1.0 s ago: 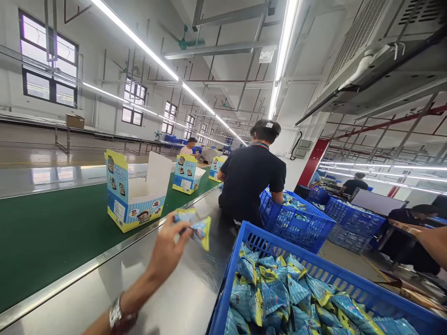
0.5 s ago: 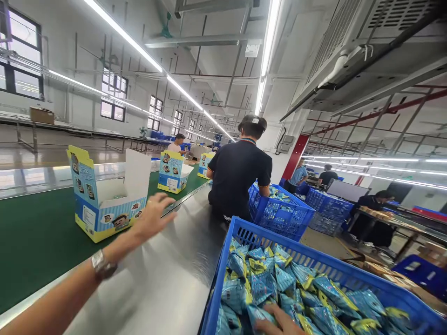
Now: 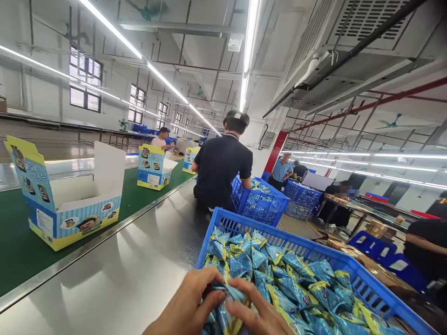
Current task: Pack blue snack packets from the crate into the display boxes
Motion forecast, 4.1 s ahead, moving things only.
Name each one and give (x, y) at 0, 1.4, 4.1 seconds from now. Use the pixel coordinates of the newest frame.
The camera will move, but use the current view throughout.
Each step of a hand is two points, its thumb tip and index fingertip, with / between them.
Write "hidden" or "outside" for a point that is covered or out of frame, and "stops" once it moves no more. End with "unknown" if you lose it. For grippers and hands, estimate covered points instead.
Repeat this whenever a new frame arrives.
bunch of blue snack packets: (228, 300) (234, 315) hidden
left hand: (226, 290)/(222, 290) (225, 297)/(208, 316) unknown
right hand: (240, 331)/(229, 301) (245, 283)/(261, 309) (269, 326)/(266, 299)

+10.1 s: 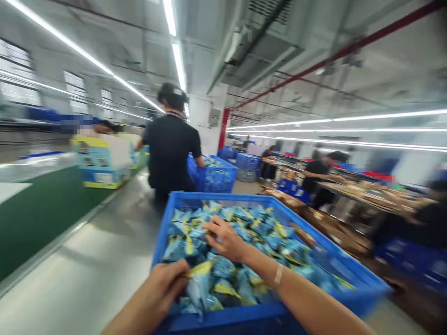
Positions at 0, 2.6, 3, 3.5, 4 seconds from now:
left hand: (184, 280)/(177, 298) (186, 274)/(186, 281) (187, 273)/(187, 289) (187, 272)/(181, 294) (187, 274)/(181, 294)
right hand: (204, 236)/(198, 231) (202, 244)/(202, 246) (219, 228)/(217, 217) (223, 247)/(212, 245) (227, 251)/(213, 242)

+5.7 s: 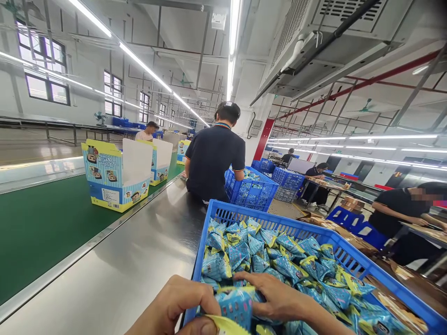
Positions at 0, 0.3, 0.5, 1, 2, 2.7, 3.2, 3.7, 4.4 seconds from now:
bunch of blue snack packets: hidden hidden hidden hidden hidden (243, 282) (219, 277) (233, 281) (240, 285)

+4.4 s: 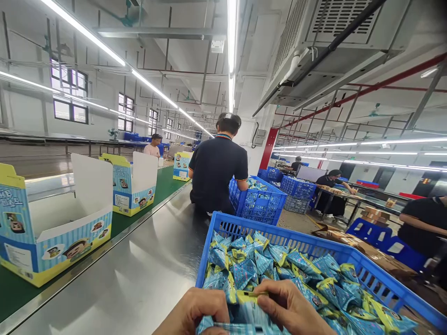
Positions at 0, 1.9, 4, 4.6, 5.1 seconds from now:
bunch of blue snack packets: (241, 316) outside hidden hidden hidden
right hand: (254, 300)/(252, 310) outside/(248, 320) unknown

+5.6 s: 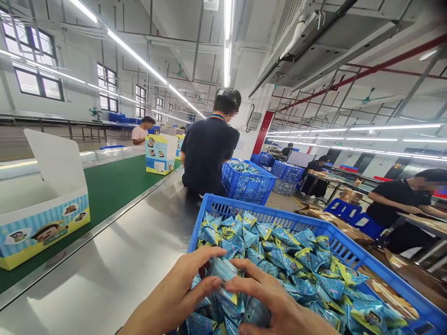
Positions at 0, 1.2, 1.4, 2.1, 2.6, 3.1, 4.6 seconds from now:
bunch of blue snack packets: (225, 277) (213, 307) (216, 311) (226, 305) (233, 309) (237, 299) (233, 305)
left hand: (217, 275)/(223, 251) (197, 289)/(198, 291) (205, 297)/(202, 298) (220, 303)/(211, 307) (247, 334)/(236, 305) (215, 295)/(222, 303) (223, 322)/(219, 308)
right hand: outside/(225, 286) (250, 263)/(257, 276) (244, 265)/(259, 279) (236, 279)/(256, 291) (237, 295)/(233, 296) (250, 333)/(241, 297) (249, 326)/(240, 305)

